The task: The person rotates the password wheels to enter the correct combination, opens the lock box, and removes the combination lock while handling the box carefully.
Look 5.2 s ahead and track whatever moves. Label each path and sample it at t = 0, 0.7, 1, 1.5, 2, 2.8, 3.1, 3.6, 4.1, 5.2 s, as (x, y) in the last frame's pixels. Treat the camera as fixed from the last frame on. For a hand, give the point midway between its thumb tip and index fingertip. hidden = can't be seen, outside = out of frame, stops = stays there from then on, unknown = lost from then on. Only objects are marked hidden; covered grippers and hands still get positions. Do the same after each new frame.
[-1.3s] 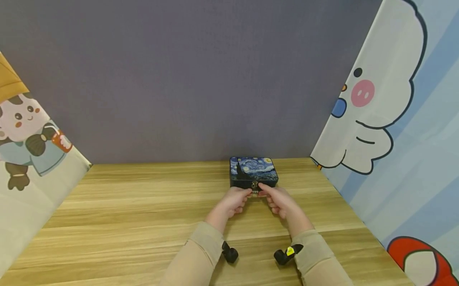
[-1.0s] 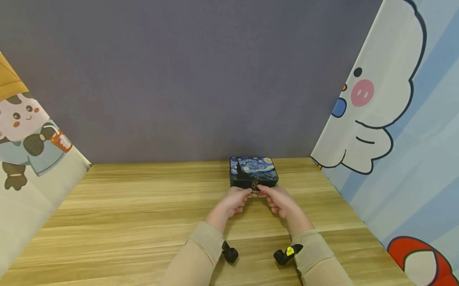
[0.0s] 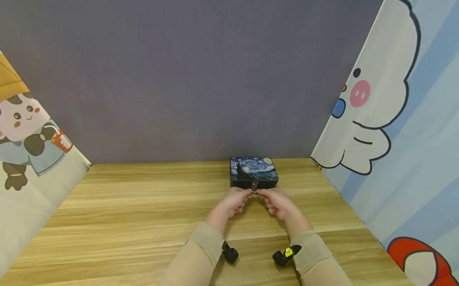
right hand: (259, 196) (259, 196) (259, 196) (259, 195) (259, 195) (262, 187) (262, 187) (259, 191) stops

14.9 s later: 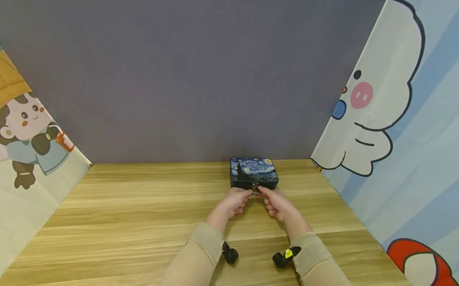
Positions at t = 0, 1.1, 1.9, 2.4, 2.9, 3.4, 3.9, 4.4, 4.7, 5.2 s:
left hand: (255, 195) (254, 196) (252, 196) (248, 199) (247, 203) (249, 202) stops

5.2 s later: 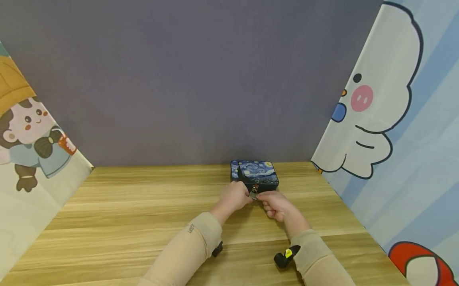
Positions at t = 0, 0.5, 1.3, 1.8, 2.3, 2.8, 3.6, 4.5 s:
left hand: (251, 204) (253, 204) (251, 205) (252, 203) (246, 192) (252, 193) (256, 195) (255, 195)
right hand: (259, 199) (260, 199) (263, 201) (264, 201) (265, 201) stops

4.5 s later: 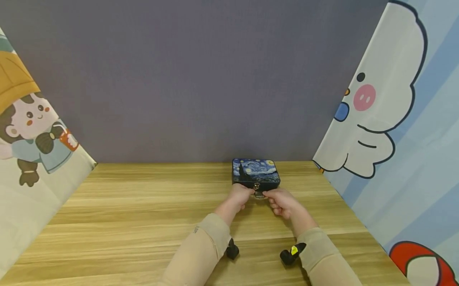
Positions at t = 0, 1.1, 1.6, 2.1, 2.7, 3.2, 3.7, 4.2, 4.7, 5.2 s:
small metal combination padlock: (260, 195) (248, 191) (243, 187) (240, 186) (237, 187) (234, 191) (231, 197) (228, 207) (227, 214) (227, 217)
left hand: (256, 193) (246, 190) (241, 187) (237, 185) (235, 186) (231, 191) (229, 199) (225, 209) (223, 216) (221, 219)
right hand: (270, 198) (254, 193) (249, 187) (245, 185) (243, 187) (240, 192) (237, 199) (235, 209) (234, 215) (234, 219)

